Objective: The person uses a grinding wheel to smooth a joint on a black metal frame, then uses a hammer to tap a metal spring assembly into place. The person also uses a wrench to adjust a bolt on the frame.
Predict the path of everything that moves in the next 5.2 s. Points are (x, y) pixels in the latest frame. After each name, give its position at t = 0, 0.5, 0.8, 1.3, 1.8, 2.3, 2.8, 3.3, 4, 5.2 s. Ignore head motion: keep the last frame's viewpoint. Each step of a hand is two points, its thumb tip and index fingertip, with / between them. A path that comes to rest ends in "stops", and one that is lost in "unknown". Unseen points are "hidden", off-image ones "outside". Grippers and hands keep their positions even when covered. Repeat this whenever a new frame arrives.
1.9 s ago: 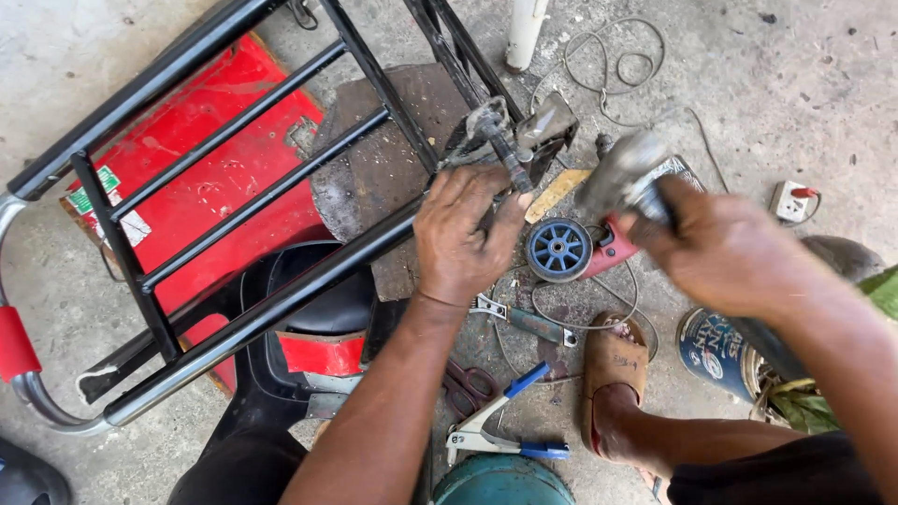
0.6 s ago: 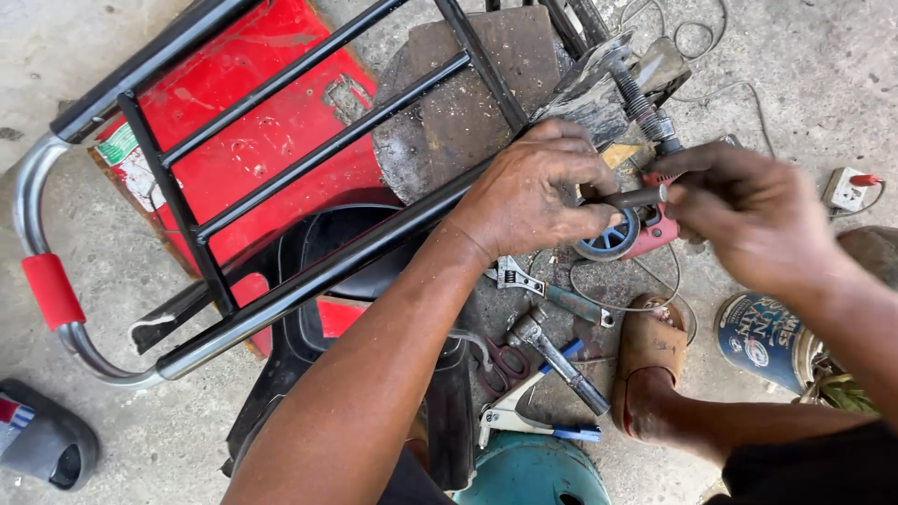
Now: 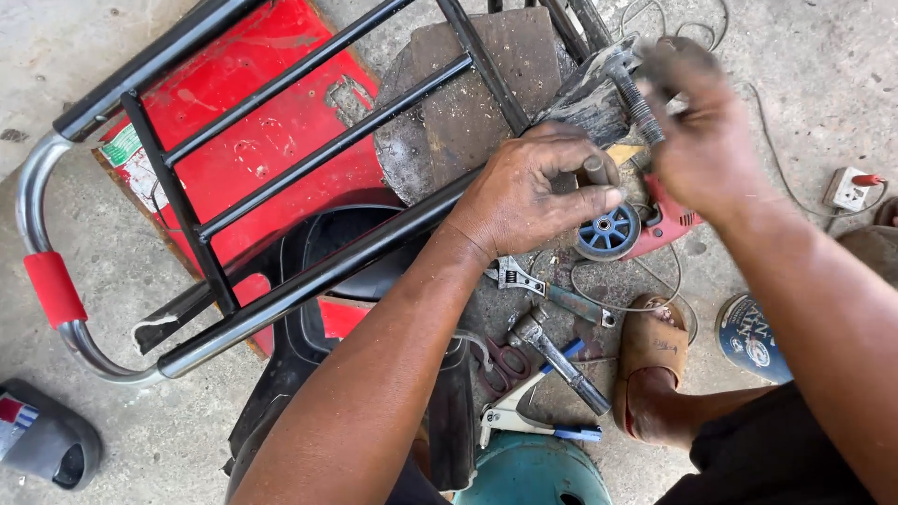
ball-peen hammer: (553, 356) (553, 356) (553, 356) (553, 356) (553, 356) (553, 356) (549, 347) (553, 349) (762, 324) (667, 203)
short steel punch rod: (595, 171) (503, 136) (539, 147) (544, 138) (562, 141) (582, 137) (584, 134) (589, 140) (590, 135) hidden
left hand: (618, 197)/(613, 186) (544, 140)/(532, 117) (567, 152)/(565, 127) (568, 143)/(566, 124) (587, 149)/(575, 126) (590, 149)/(576, 115) (596, 147)/(574, 113) (590, 147)/(579, 117) (590, 145)/(573, 111) (587, 145)/(572, 118)
right hand: (637, 82)/(651, 35) (613, 114)/(630, 80) (613, 113)/(628, 73) (611, 114)/(627, 73) (613, 112)/(627, 71) (628, 218)/(637, 201) (545, 361)/(548, 337) (569, 379)/(569, 370) (711, 368)/(704, 318) (671, 238)/(697, 259)

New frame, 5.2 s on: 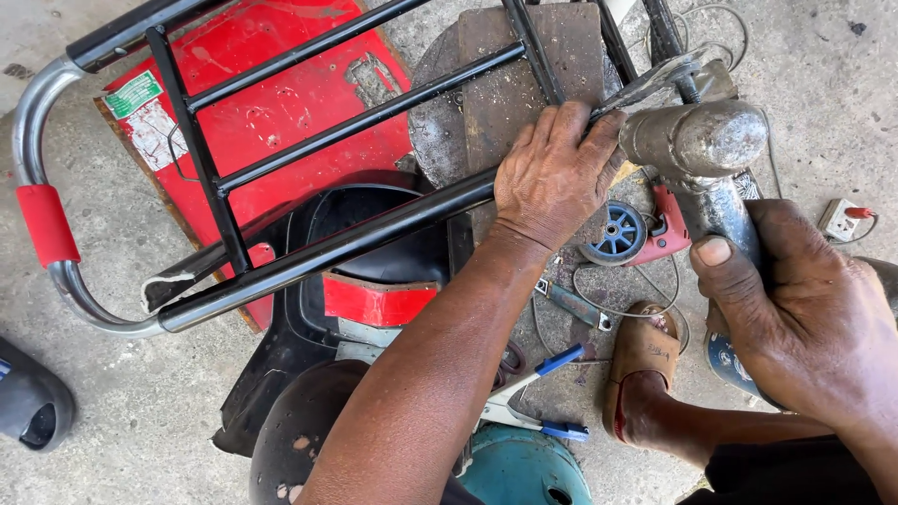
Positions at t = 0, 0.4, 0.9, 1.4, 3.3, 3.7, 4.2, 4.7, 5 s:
ball-peen hammer: (716, 203) (715, 216) (635, 329) (533, 364) stops
short steel punch rod: hidden hidden (569, 89) (611, 187) (732, 112) (654, 108) (635, 116) stops
left hand: (626, 143)/(616, 114) (613, 142)/(611, 112) (598, 115)/(592, 116) (622, 210)/(614, 190) (565, 147)/(595, 108) (573, 153)/(586, 122) (576, 164)/(596, 91) (589, 165)/(605, 116) (617, 146)/(622, 107)
right hand: (709, 239)/(728, 263) (693, 256)/(732, 253) (629, 350)/(639, 353) (553, 332)/(555, 322) (792, 130)/(775, 81) (652, 106)/(676, 88) (636, 104)/(650, 94) (641, 97)/(642, 98) (646, 100)/(638, 100)

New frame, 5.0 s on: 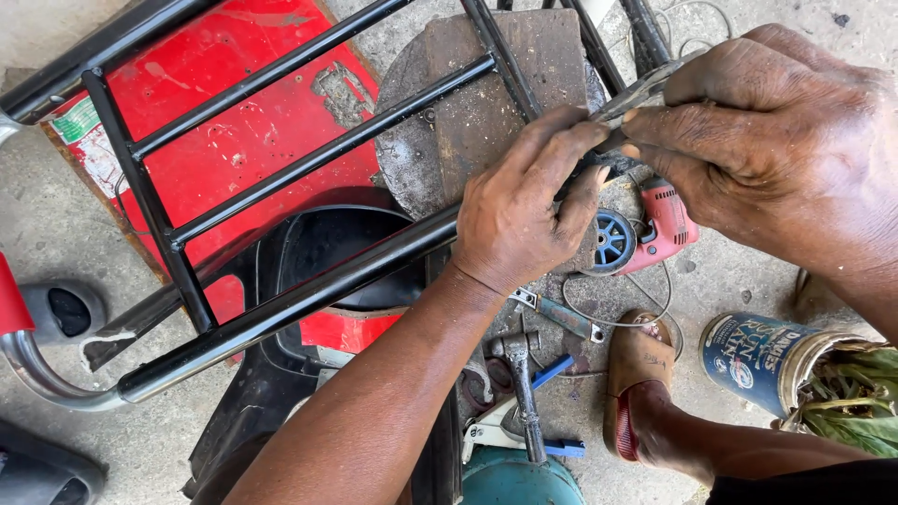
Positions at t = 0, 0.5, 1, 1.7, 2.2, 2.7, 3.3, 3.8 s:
ball-peen hammer: (522, 387) (522, 387) (522, 382) (844, 286) (736, 244) (770, 253) (549, 377) (528, 401)
short steel punch rod: (612, 140) (608, 140) (609, 138) (622, 139) hidden hidden (599, 155) (629, 203)
left hand: (598, 169)/(602, 128) (623, 152)/(594, 142) (621, 147)/(592, 134) (620, 148)/(592, 135) (615, 150)/(589, 136) (620, 167)/(593, 153) (618, 182)/(594, 165) (594, 211)/(591, 186)
right hand: (628, 122)/(619, 123) (698, 143)/(747, 62) (498, 407)/(525, 390) (769, 309)/(782, 263) (704, 248)/(723, 269) (714, 267)/(735, 309) (550, 363)/(564, 361) (624, 202)/(629, 193)

